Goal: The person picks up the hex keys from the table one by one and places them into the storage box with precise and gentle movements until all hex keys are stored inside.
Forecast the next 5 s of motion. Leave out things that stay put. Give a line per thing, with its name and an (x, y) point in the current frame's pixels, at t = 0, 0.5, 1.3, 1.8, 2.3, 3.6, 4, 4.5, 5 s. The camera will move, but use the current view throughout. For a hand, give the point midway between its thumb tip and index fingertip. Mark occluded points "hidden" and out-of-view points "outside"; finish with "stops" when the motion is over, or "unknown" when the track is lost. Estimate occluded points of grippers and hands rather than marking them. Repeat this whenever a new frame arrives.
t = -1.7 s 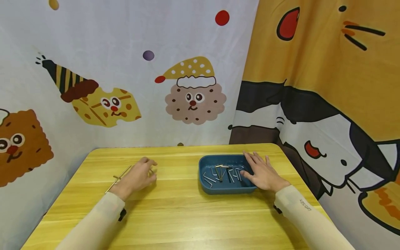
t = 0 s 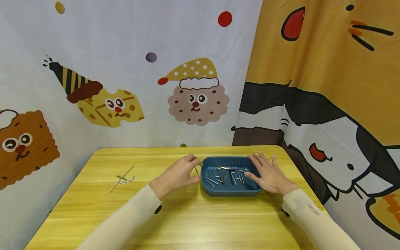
small metal hex key: (197, 172) (209, 170) hidden hidden hidden hidden hidden hidden hidden
silver hex key: (127, 181) (127, 181) (127, 181) (127, 181) (127, 181) hidden (137, 182) stops
left hand: (202, 172) (215, 172) (218, 173) (208, 171) (175, 171) (134, 183) (139, 183) (143, 187) (140, 188)

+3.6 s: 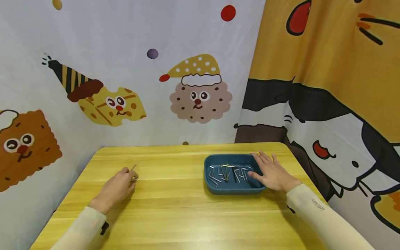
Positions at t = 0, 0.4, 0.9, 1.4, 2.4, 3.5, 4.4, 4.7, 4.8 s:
silver hex key: hidden (140, 180) (140, 184) (140, 183) (143, 175) (172, 177) (193, 169) (201, 167) (203, 166)
left hand: (137, 182) (142, 182) (146, 185) (143, 186) (145, 182) (173, 178) (195, 169) (203, 168) (205, 168)

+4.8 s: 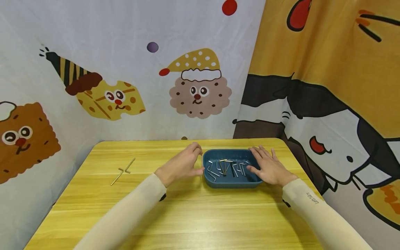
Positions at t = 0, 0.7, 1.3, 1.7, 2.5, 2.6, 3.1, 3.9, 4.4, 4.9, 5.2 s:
silver hex key: (202, 161) (219, 163) hidden hidden hidden hidden hidden hidden hidden hidden hidden
left hand: (204, 162) (221, 165) (233, 172) (234, 170) (209, 166) (205, 164) (170, 165) (140, 169) (138, 175) (138, 174) (136, 172)

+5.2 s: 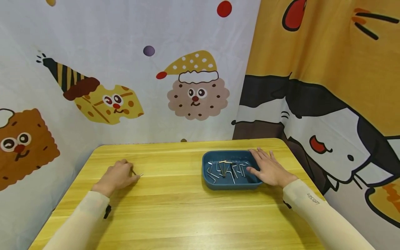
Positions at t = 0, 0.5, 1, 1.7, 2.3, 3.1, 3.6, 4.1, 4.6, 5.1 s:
long brass-toned hex key: (134, 172) (133, 171) (134, 171) (148, 167) (167, 167) (190, 165) (203, 164) (214, 165) (229, 166) (243, 171)
left hand: (136, 176) (135, 177) (137, 176) (149, 169) (168, 167) (192, 166) (205, 165) (216, 165) (232, 165) (245, 170)

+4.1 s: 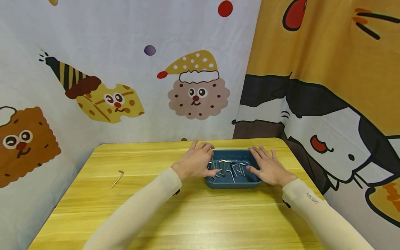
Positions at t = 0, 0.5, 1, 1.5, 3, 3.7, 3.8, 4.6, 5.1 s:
long brass-toned hex key: (214, 164) (229, 165) (243, 170) hidden hidden hidden hidden hidden hidden
left hand: (216, 164) (232, 165) (245, 170) (244, 168) (161, 168) (125, 181) (122, 182) (115, 183) (116, 183)

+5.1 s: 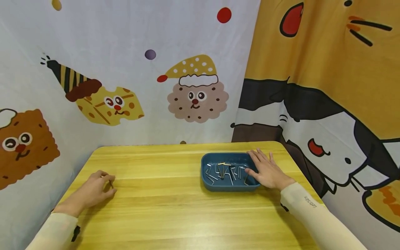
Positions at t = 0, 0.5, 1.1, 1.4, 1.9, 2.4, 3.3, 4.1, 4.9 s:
brass-toned hex key: (112, 185) (119, 182) (136, 178) (143, 179) (152, 178) (163, 176) (177, 171) (199, 170) (216, 168)
left hand: (115, 185) (122, 185) (138, 179) (146, 180) (155, 181) (165, 178) (180, 175) (201, 172) (218, 170)

